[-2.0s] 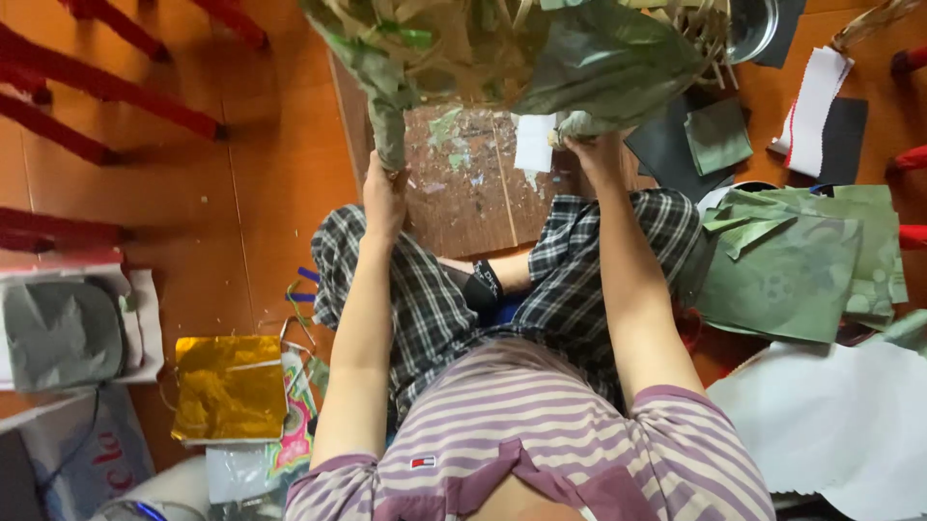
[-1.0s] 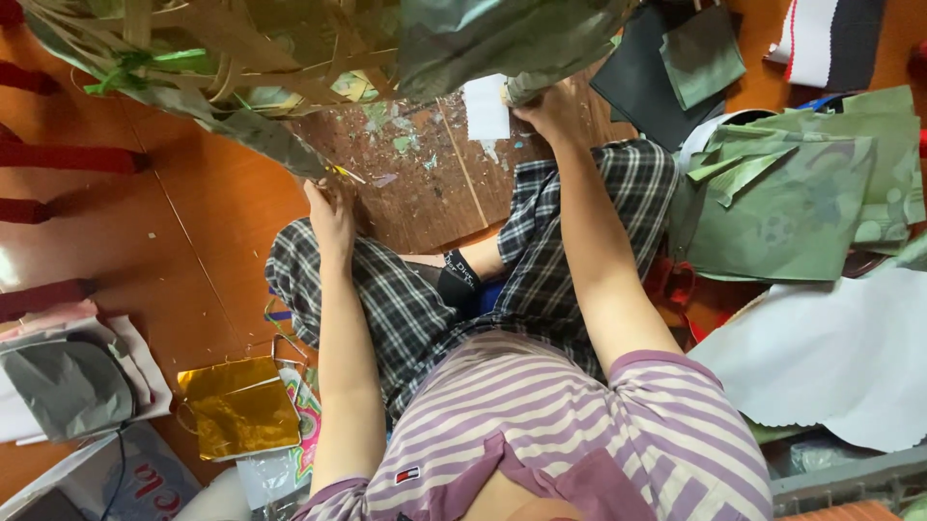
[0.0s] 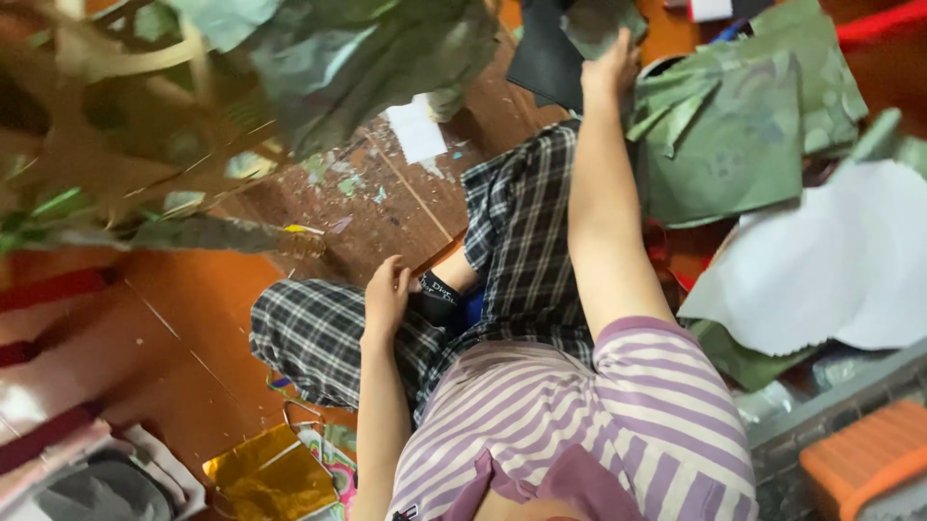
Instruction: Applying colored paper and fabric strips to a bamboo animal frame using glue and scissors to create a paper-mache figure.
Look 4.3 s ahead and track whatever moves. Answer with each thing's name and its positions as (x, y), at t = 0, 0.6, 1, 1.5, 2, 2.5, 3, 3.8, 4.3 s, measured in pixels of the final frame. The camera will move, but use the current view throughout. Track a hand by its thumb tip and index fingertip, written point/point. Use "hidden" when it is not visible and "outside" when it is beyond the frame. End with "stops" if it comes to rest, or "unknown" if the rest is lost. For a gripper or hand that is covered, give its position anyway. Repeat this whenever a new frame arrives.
small green paper piece: (603, 25) (607, 7) (604, 11) (512, 157) (454, 233) (438, 233) (428, 224) (430, 202) (455, 228)
red-handled scissors: (639, 247) (639, 247) (639, 247) (639, 247) (639, 247) (639, 247) (653, 230) (532, 323) (511, 294)
left hand: (405, 269)/(396, 255) (409, 250)/(402, 237) (413, 247)/(406, 236) (433, 236)/(429, 214) (435, 239)/(435, 237) (425, 235)/(428, 233) (406, 233)/(409, 221) (414, 221)/(420, 211) (436, 235)/(443, 228)
right hand: (591, 55)/(628, 21) (601, 42)/(625, 23) (620, 40)/(642, 30) (520, 173)/(525, 149) (479, 234)/(484, 206) (557, 223)/(559, 208) (645, 249)/(664, 236) (555, 338)/(524, 324) (553, 277)/(506, 295)

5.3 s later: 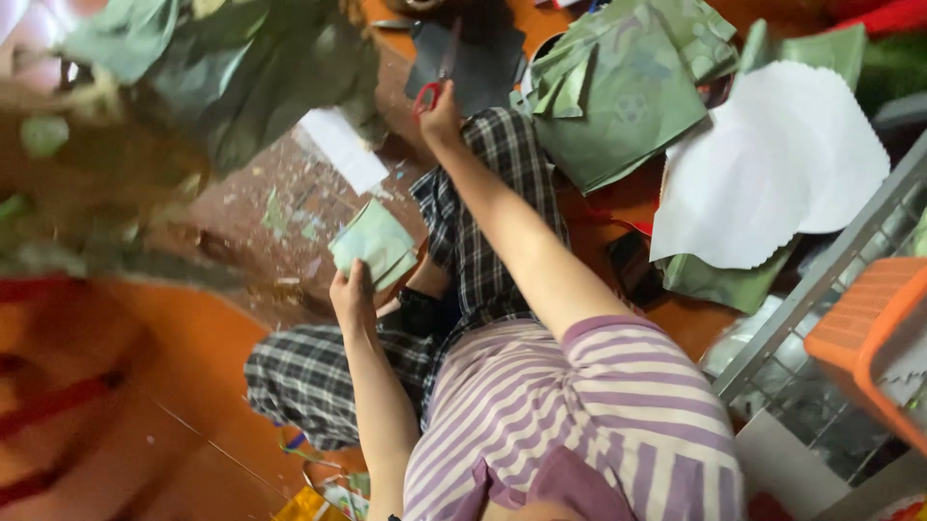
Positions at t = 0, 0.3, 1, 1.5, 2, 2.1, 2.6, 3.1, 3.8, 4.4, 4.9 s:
small green paper piece: (374, 243) (372, 234) (375, 247) (367, 251) (366, 250) (365, 248) (341, 263) (340, 262) (352, 249) (344, 240) (330, 229)
pale green paper offcut: hidden hidden (407, 105) (433, 40) stops
large folded green paper: (616, 101) (616, 101) (616, 101) (609, 90) (608, 91) (615, 87) (503, 115) (429, 286) (409, 272) stops
wooden glue brush: hidden hidden hidden hidden outside outside outside outside outside outside (498, 112)
left hand: (357, 260)/(361, 254) (353, 248)/(358, 242) (352, 245)/(355, 240) (343, 251)/(346, 248) (342, 252)/(345, 247) (340, 251)/(344, 245) (318, 270)/(316, 261) (320, 282)/(318, 273) (346, 253)/(342, 241) (336, 250)/(330, 239) (328, 247)/(319, 235)
right hand: (432, 108)/(444, 95) (397, 103)/(415, 76) (425, 91)/(419, 76) (651, 58)/(663, 28) (664, 99)/(668, 85) (662, 103)/(666, 86) (594, 157)/(553, 142) (499, 316)/(464, 302) (377, 120)/(378, 117) outside (541, 158)/(531, 151)

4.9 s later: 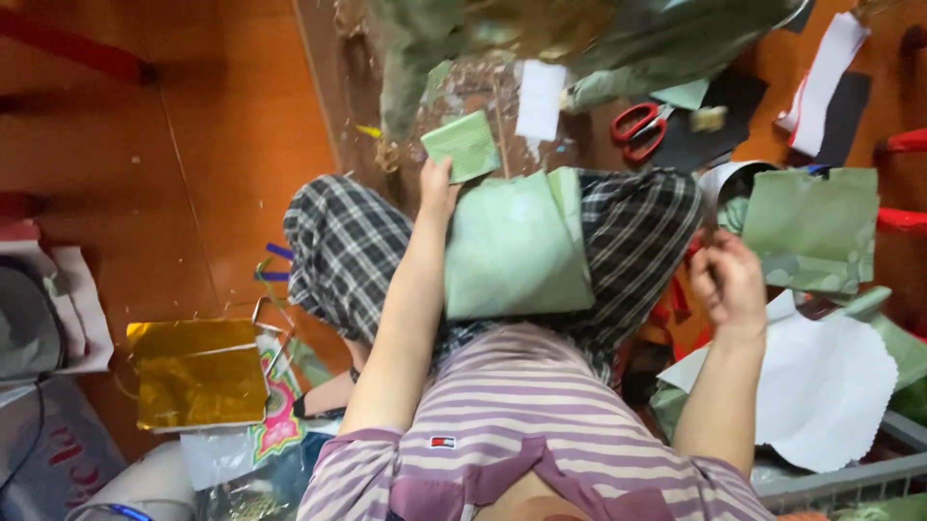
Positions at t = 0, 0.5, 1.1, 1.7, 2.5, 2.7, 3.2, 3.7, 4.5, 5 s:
wooden glue brush: (708, 181) (482, 157) (463, 167) (510, 186) (506, 138) (482, 157) (473, 184) (474, 155) (631, 150) outside
left hand: (449, 158)/(448, 142) (456, 164)/(460, 155) (458, 161)/(467, 157) (454, 158)/(463, 154) (453, 156)/(461, 153) stops
right hand: (705, 241)/(702, 230) (526, 212)/(507, 180) (516, 216)/(490, 189) (544, 227)/(535, 205) (540, 188)/(533, 164) (528, 196)/(514, 169) (519, 224)/(503, 201) (520, 193)/(502, 170) (646, 207)/(645, 180) (740, 55)/(758, 30)

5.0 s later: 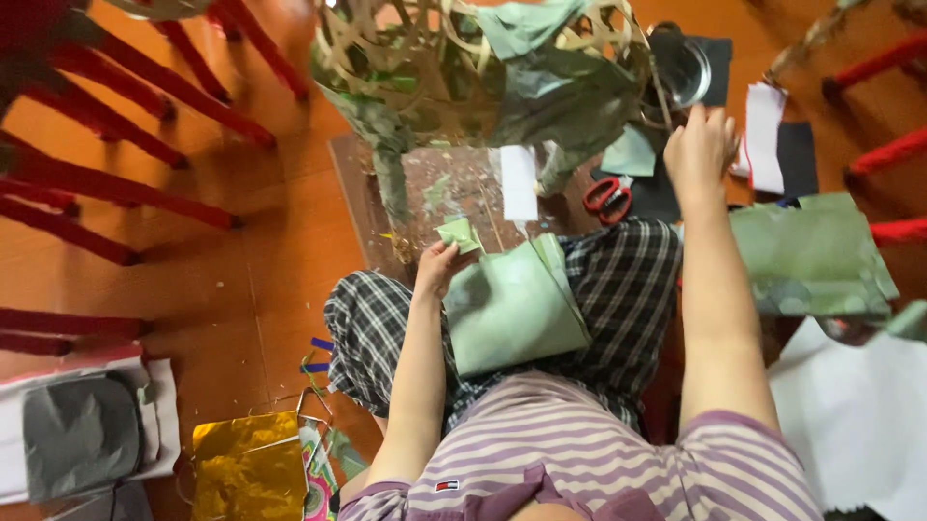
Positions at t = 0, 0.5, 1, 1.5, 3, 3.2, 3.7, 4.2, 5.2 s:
small green paper piece: (459, 234) (464, 207) (457, 150) (464, 133) (464, 119) (453, 118) (460, 125) (436, 129) (454, 123)
wooden glue brush: (660, 95) (648, 124) stops
left hand: (454, 240)/(461, 237) (449, 232)/(459, 227) (413, 178)/(425, 157) (431, 162)/(428, 134) (423, 137)/(349, 106) (423, 138)/(352, 107) (420, 138)/(351, 106) (417, 134)/(355, 104) (418, 136)/(360, 104)
right hand: (680, 139)/(689, 119) (486, 262)/(505, 209) (489, 133)/(496, 133) (493, 101)/(497, 100) (451, 154)/(441, 154) (436, 143)/(415, 137) (499, 119)/(488, 130) (430, 118)/(423, 105) (505, 126)/(498, 115)

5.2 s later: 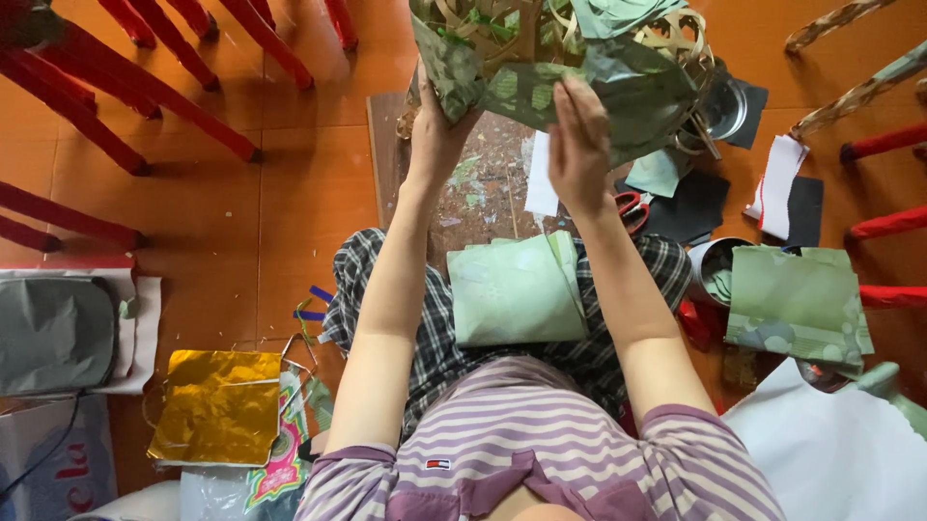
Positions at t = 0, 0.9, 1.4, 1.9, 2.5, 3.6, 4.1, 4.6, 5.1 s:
bamboo animal frame with green paper: (553, 65) (558, 62) (561, 69) (564, 71) (565, 76) (558, 86) (583, 67) (605, 77) (516, 99)
small green paper piece: (524, 93) (533, 89) (524, 86) (531, 81) (527, 78) (520, 90) (549, 85) (580, 96) (526, 121)
left hand: (477, 104)/(428, 60) (527, 84)/(429, 17) (506, 51)/outside (503, 50)/outside (499, 56)/outside (487, 138)/(420, 82) (436, 209)/(392, 184) (429, 224)/(396, 207) (456, 234)/(408, 205)
right hand: (575, 104)/(570, 92) (551, 55)/(578, 17) (548, 50)/(578, 4) (534, 144)/(529, 132) (471, 124)/(462, 102) (554, 92)/(547, 66) (507, 152)/(502, 138) (466, 119)/(485, 99) (540, 151)/(533, 128)

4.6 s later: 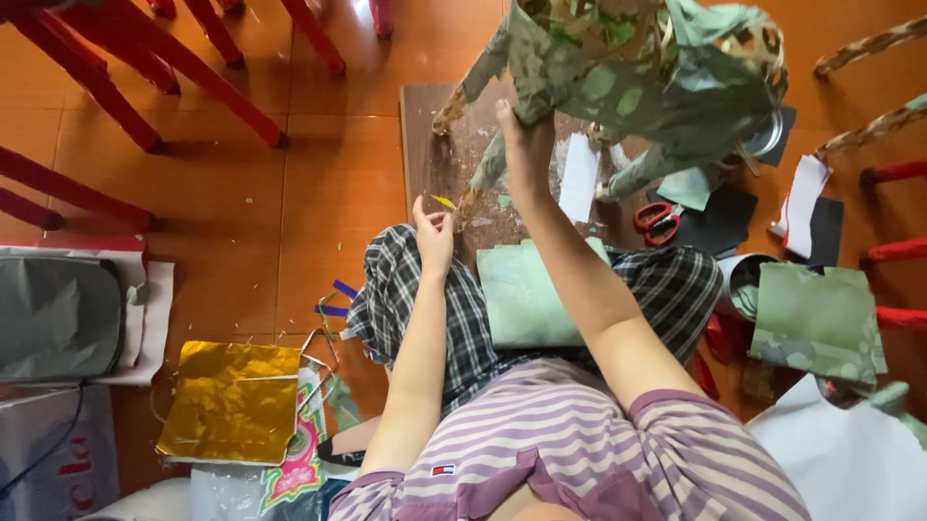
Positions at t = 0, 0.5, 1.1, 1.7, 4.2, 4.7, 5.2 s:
bamboo animal frame with green paper: (637, 72) (550, 89) (540, 25) (522, 26) outside outside outside
small green paper piece: (611, 90) (559, 111) (540, 33) (522, 50) (520, 29) (559, 15) (537, 6)
left hand: (449, 213)/(417, 194) (478, 222)/(434, 190) (468, 166)/(461, 141) (464, 191)/(450, 153) (491, 61)/(479, 7) outside outside
right hand: (502, 105)/(518, 87) (574, 140)/(568, 117) (575, 71)/(570, 59) (542, 138)/(570, 83) unknown

